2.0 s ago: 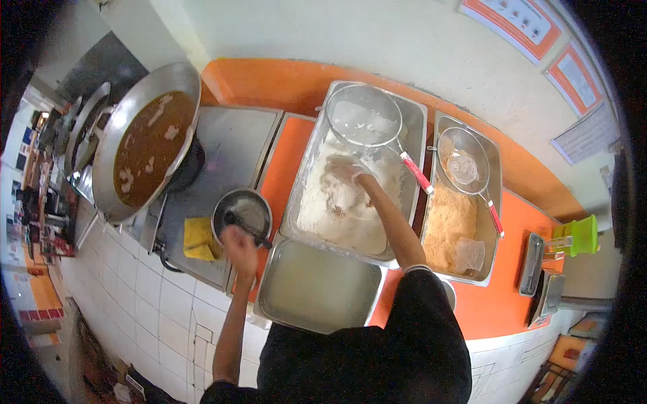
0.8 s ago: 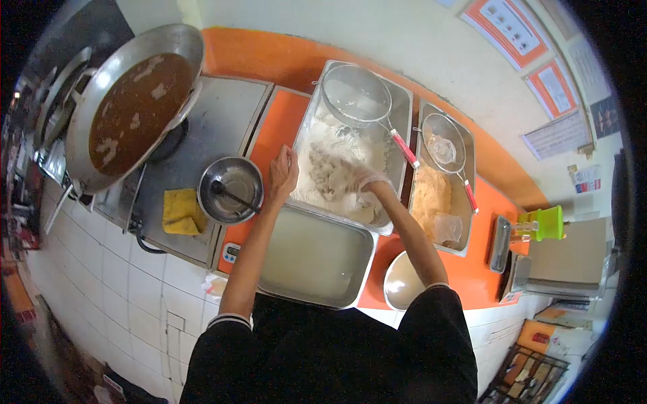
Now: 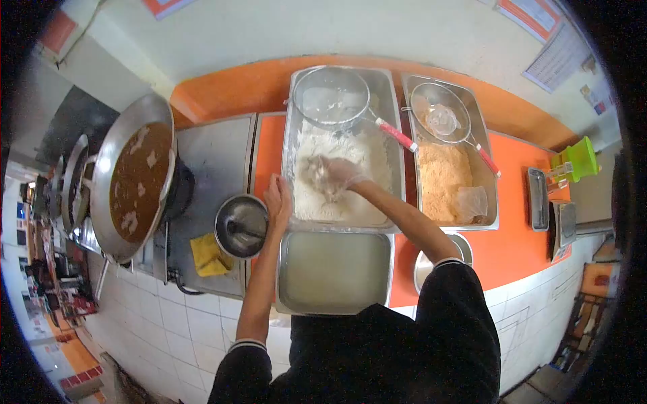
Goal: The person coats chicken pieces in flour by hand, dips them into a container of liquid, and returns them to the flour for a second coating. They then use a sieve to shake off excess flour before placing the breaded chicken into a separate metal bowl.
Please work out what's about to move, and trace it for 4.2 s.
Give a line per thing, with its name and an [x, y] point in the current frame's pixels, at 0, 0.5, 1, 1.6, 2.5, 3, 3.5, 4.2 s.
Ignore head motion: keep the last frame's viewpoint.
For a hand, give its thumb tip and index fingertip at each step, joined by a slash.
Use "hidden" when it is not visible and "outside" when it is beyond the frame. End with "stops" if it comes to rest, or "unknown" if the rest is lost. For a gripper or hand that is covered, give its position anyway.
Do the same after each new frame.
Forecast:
flour-coated chicken pieces: [321, 176] [325, 184] [329, 175] [329, 164] [333, 167] [329, 172] [334, 158] [331, 173]
right hand: [321, 173]/[324, 166] [326, 182]/[318, 167] [327, 176]/[323, 171] [318, 188]/[310, 182] [334, 168]/[339, 159] [329, 201]/[320, 180] [351, 139]/[353, 133] [337, 192]/[327, 176]

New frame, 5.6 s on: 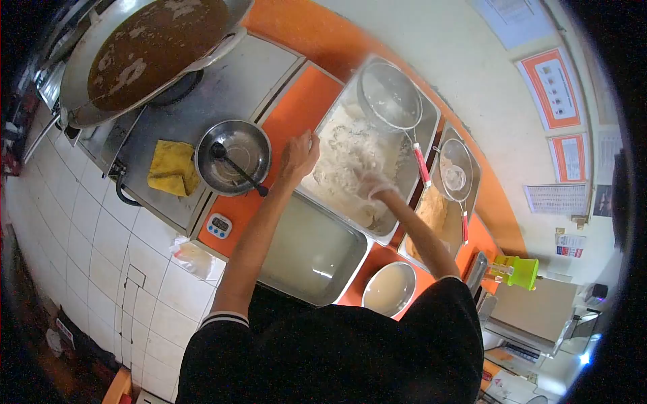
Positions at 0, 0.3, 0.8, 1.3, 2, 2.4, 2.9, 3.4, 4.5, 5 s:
right hand: [353, 182]/[355, 159] [355, 162]/[355, 148] [338, 171]/[338, 154] [338, 191]/[335, 171] [335, 182]/[337, 167] [365, 172]/[362, 153] [349, 171]/[344, 157] [347, 172]/[337, 161] [322, 188]/[327, 162] [350, 183]/[355, 163]

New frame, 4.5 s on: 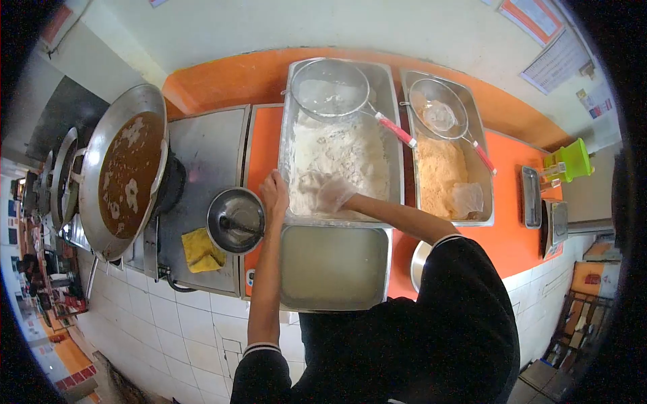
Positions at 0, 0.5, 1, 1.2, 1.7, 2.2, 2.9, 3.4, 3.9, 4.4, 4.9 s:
flour-coated chicken pieces: [326, 172] [335, 174] [323, 170] [323, 174] [326, 171] [327, 172] [331, 171] [327, 162] [318, 164] [321, 160] [332, 85]
right hand: [314, 208]/[308, 183] [338, 189]/[334, 169] [317, 160]/[315, 143] [305, 204]/[301, 182] [336, 177]/[332, 165] [345, 192]/[332, 175] [332, 159]/[333, 142] [337, 132]/[340, 125] [301, 180]/[299, 163] [325, 169]/[313, 155] [337, 69]/[329, 69]

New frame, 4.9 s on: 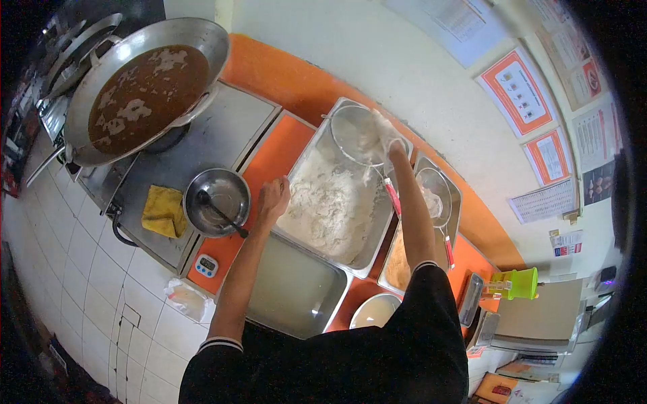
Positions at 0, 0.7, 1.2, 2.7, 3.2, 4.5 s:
flour-coated chicken pieces: [368, 135] [355, 135] stops
right hand: [381, 126]/[373, 122] [339, 182]/[343, 175] [294, 215]/[290, 199] [356, 142]/[357, 141] [315, 199]/[311, 184] [370, 157]/[365, 146]

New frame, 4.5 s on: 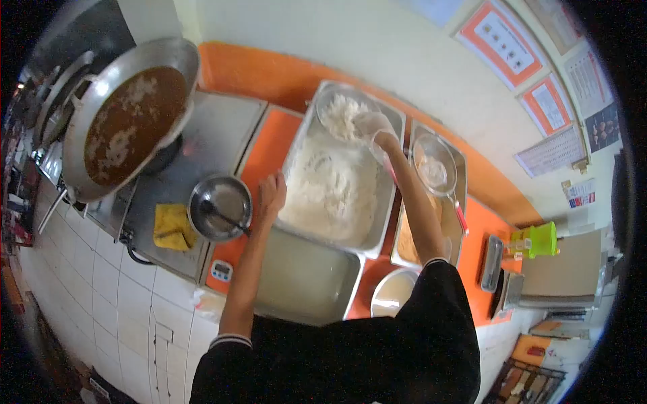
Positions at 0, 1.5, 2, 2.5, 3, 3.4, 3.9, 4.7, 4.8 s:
right hand: [361, 135]/[354, 125] [351, 132]/[348, 126] [300, 222]/[300, 213] [333, 197]/[329, 196] [354, 121]/[351, 122] [332, 231]/[334, 225] [320, 209]/[317, 209] [342, 157]/[339, 146] [336, 182]/[332, 169]

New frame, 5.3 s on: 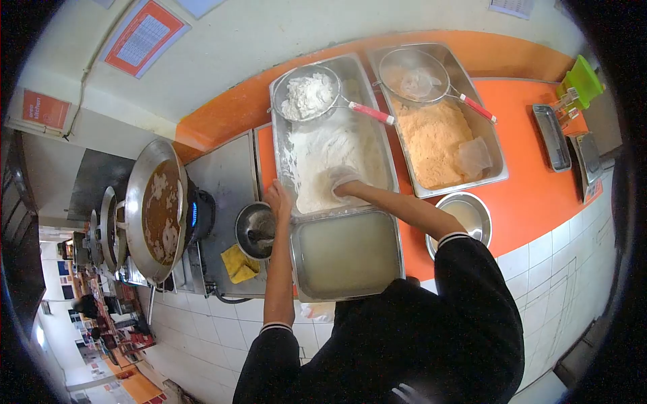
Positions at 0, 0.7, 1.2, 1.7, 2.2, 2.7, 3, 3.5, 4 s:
right hand: [328, 197]/[321, 189] [295, 120]/[295, 124] [322, 125]/[322, 125] [309, 211]/[304, 202] [346, 169]/[343, 160] [340, 125]/[343, 120] [310, 148]/[312, 145] [334, 116]/[338, 111] [334, 188]/[329, 183]

